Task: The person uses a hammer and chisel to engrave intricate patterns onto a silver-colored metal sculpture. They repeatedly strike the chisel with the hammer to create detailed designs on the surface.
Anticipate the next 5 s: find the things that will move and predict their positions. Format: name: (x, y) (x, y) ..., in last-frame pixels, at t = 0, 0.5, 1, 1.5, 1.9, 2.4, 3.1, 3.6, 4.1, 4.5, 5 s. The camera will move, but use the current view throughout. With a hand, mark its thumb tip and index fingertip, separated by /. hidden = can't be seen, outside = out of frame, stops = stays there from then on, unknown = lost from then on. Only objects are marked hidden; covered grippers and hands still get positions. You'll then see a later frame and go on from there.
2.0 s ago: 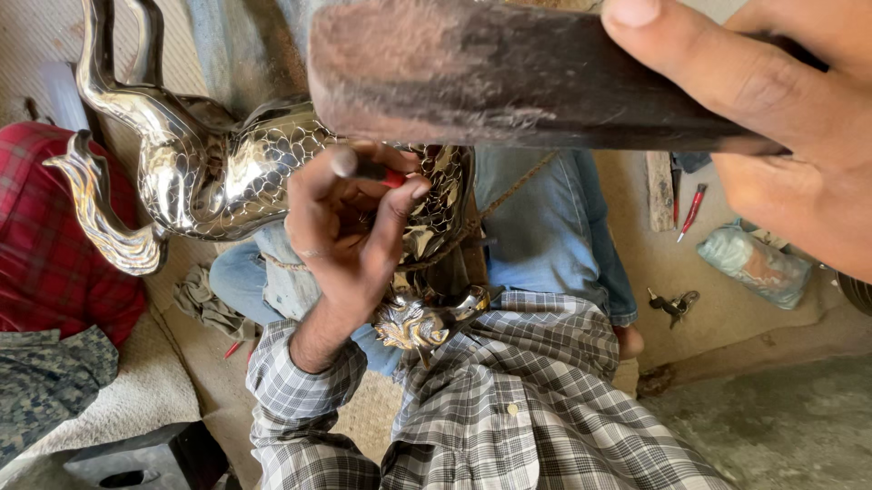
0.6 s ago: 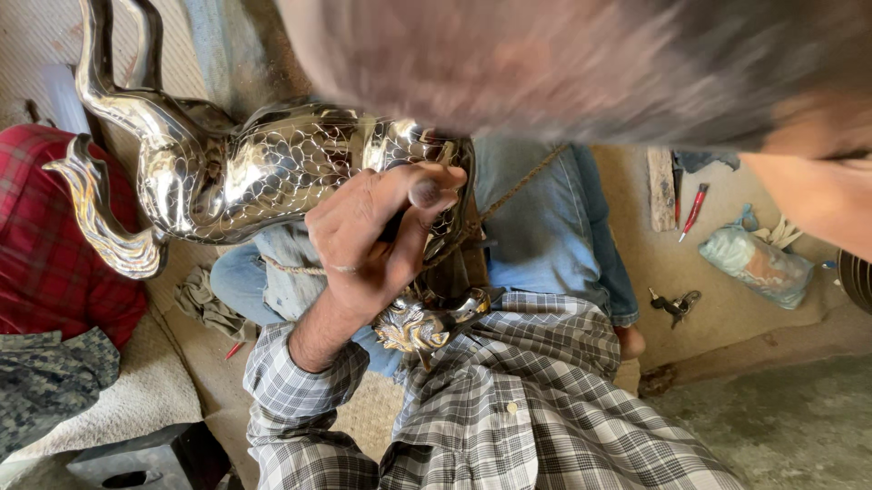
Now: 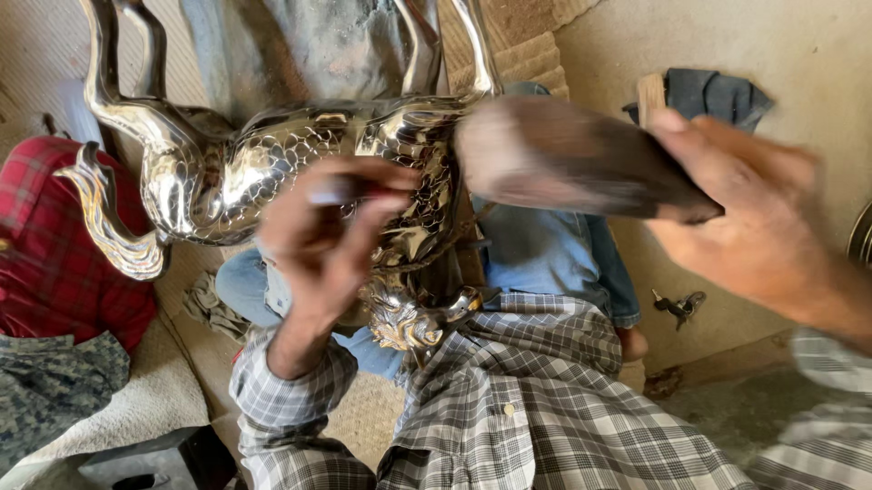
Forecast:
dark wooden mallet stick: (579, 161) (633, 158) (625, 112) (506, 159) (538, 106) (672, 84) (650, 144) (721, 214) (656, 263) (633, 235) (585, 142)
red-wrapped engraving chisel: (354, 193) (388, 186) (402, 195) (420, 183) (433, 174) (474, 166) (512, 177) (538, 202) (539, 235) (532, 173) (406, 175)
left hand: (389, 191)/(386, 188) (416, 197)/(374, 167) (430, 196)/(377, 171) (416, 221)/(365, 203) (442, 186)/(424, 153) (470, 186)/(482, 138) (480, 201)/(519, 158) (500, 225)/(560, 182) (483, 209)/(555, 218) (466, 168)/(528, 173) (426, 181)/(411, 145)
right hand: (633, 184)/(653, 122) (569, 228)/(600, 199) (631, 183)/(696, 104) (650, 172)/(610, 134) (666, 158)/(613, 112) (657, 156)/(692, 63) (617, 206)/(643, 159) (605, 233)/(691, 194) (584, 259)/(616, 251) (587, 249)/(649, 220) (660, 170)/(688, 133)

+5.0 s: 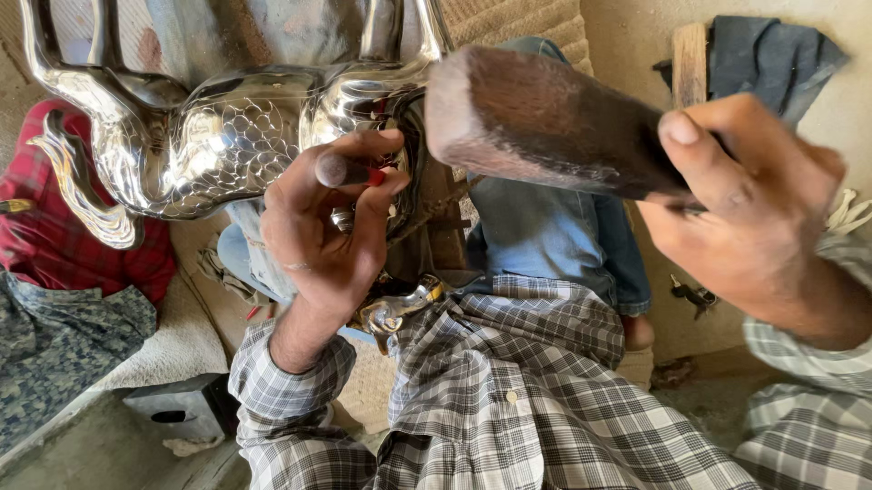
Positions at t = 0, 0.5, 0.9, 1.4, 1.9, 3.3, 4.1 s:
dark wooden mallet stick: (565, 129) (504, 164) (511, 125) (535, 160) (524, 165) (629, 149) (611, 152)
red-wrapped engraving chisel: (354, 173) (354, 195) (354, 212) (354, 231) hidden hidden hidden
left hand: (382, 176)/(353, 142) (384, 218)/(301, 186) (374, 212)/(353, 190) (386, 191)/(364, 171) (399, 220)/(379, 216) (467, 180)/(512, 109) (481, 200)/(523, 125)
right hand: (662, 159)/(674, 129) (668, 164)/(618, 139) (675, 140)/(643, 66) (687, 164)/(604, 142) (690, 175)/(604, 159) (608, 206)/(667, 162) (605, 212)/(666, 152)

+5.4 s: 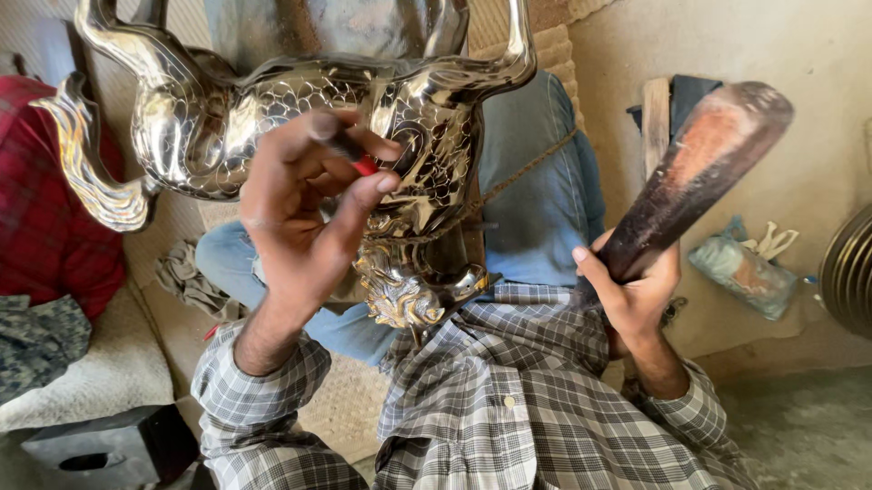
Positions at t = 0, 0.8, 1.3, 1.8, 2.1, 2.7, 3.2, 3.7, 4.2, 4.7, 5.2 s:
dark wooden mallet stick: (674, 191) (688, 218) (735, 243) (765, 215) (662, 156) (643, 162) stops
red-wrapped engraving chisel: (349, 150) (483, 164) (493, 181) (476, 182) (357, 227) (347, 206) (327, 220) (408, 242) (496, 267) (536, 228) (554, 238)
silver engraved animal sculpture: (307, 116) (307, 116) (307, 116) (307, 116) (307, 116) (307, 116) (307, 116) (307, 116) (307, 116) (323, 121) (341, 119)
thin brown rope: (443, 229) (443, 229) (443, 229) (443, 229) (443, 229) (442, 216) (427, 193) (482, 220) stops
left hand: (381, 167)/(344, 121) (476, 197)/(496, 128) (469, 199)/(509, 147) (454, 197)/(479, 159) (347, 237)/(349, 213) (326, 209)/(321, 190) (300, 223)/(301, 199) (369, 326)/(376, 343) (495, 288)/(486, 267) (465, 317)/(470, 249) (475, 302)/(473, 264)
right hand: (581, 249)/(618, 231) (582, 260)/(616, 247) (630, 250)/(702, 236) (666, 241)/(792, 202) (626, 208)/(686, 159) (566, 209)/(570, 173) (533, 145)/(529, 149) (523, 292)/(517, 296) (483, 312)/(464, 255) (489, 213)/(503, 214) (504, 210)/(511, 217)

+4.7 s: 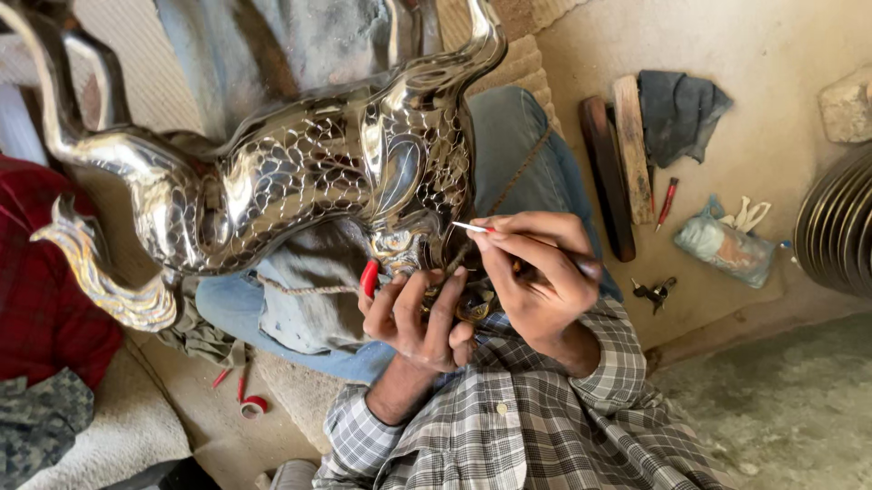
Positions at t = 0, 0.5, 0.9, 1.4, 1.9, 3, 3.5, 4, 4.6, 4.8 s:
red-wrapped engraving chisel: (525, 241) (537, 255) (533, 255) (531, 257) (530, 258) (549, 243) (496, 329) (385, 161) (476, 352) (476, 352)
silver engraved animal sculpture: (302, 166) (326, 157) (328, 152) (328, 152) (331, 150) (323, 159) (330, 166) (330, 166) (293, 170) (284, 172)
light wooden block: (632, 150) (632, 150) (632, 150) (632, 150) (632, 150) (632, 150) (632, 150) (632, 150) (638, 154) (613, 145)
left hand: (469, 335)/(460, 268) (475, 319)/(466, 282) (477, 314)/(467, 280) (472, 304)/(468, 282) (473, 299)/(470, 279) (475, 297)/(460, 278) (502, 356)/(493, 325) (431, 199)/(392, 157) (456, 313)/(470, 300) (452, 311)/(463, 304)
right hand: (477, 233)/(493, 232) (490, 227)/(500, 234) (486, 228)/(499, 230) (486, 229)/(500, 237) (478, 234)/(492, 235) (499, 237)/(512, 243) (491, 345)/(509, 356) (626, 210)/(637, 174) (646, 196)/(643, 188) (607, 190)/(624, 165)

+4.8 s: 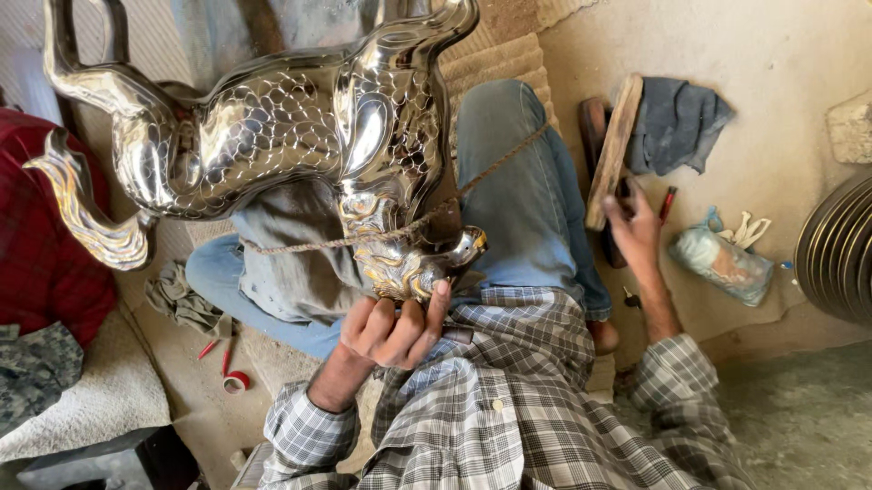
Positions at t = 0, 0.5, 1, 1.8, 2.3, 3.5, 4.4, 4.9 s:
dark wooden mallet stick: (595, 163) (595, 163) (595, 163) (602, 167) (717, 145) (721, 135) (626, 159) (690, 137)
red-wrapped engraving chisel: (458, 333) (458, 333) (458, 333) (390, 174) (457, 160) (521, 183) (521, 187) (517, 181)
silver engraved animal sculpture: (283, 125) (267, 122) (271, 125) (250, 120) stops
light wooden block: (614, 152) (590, 214) (380, 230) (407, 221) stops
left hand: (431, 287)/(442, 279) (417, 296)/(428, 285) (421, 302)/(432, 288) (390, 187)/(375, 164) (451, 168)/(448, 119) (438, 190)/(490, 144) (440, 189)/(490, 151) (433, 189)/(497, 149)
right hand: (607, 200)/(627, 178) (648, 263)/(643, 231) (477, 234)/(468, 201) (599, 211)/(618, 178) (659, 230)/(662, 192) (662, 210)/(725, 160) (666, 204)/(684, 159) (644, 229)/(691, 171)

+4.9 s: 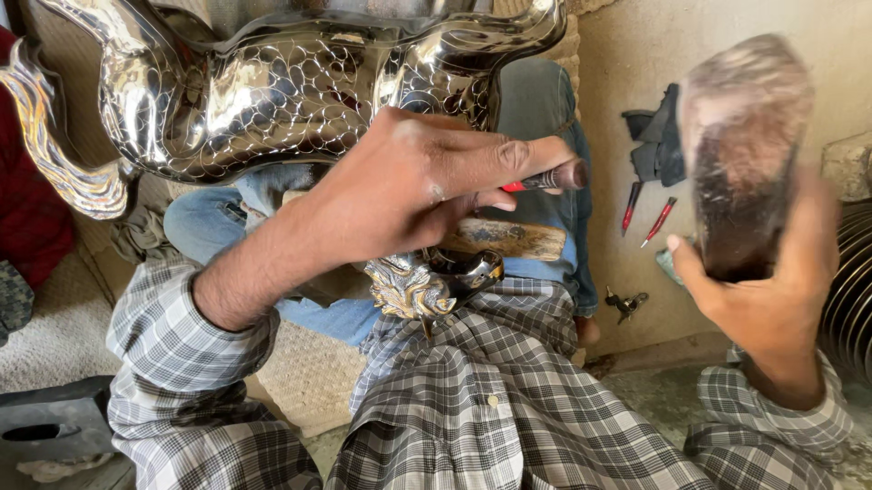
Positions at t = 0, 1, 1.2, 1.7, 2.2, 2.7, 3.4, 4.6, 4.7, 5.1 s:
dark wooden mallet stick: (743, 163) (748, 115) (641, 106) (550, 134) (696, 153) (627, 228) (683, 193) (652, 199) (631, 199) (623, 171)
red-wrapped engraving chisel: (540, 180) (504, 169) (473, 172) (494, 179) (516, 186) (540, 211) (460, 160) (493, 175) (478, 172) (482, 191)
left hand: (465, 185)/(552, 155) (460, 185)/(503, 145) (455, 174)/(478, 145) (435, 200)/(417, 184) (466, 190)/(521, 152) (488, 205)/(572, 185) (472, 165)/(473, 125) (475, 184)/(510, 158) (462, 182)/(495, 141) (441, 203)/(490, 162)
right hand: (667, 245)/(734, 197) (687, 201)/(737, 123) (691, 189)/(730, 75) (723, 183)/(658, 102) (700, 202)/(782, 151) (631, 247)/(699, 230) (648, 220)/(732, 195) (639, 244)/(716, 202) (658, 217)/(699, 191) (692, 217)/(703, 178)

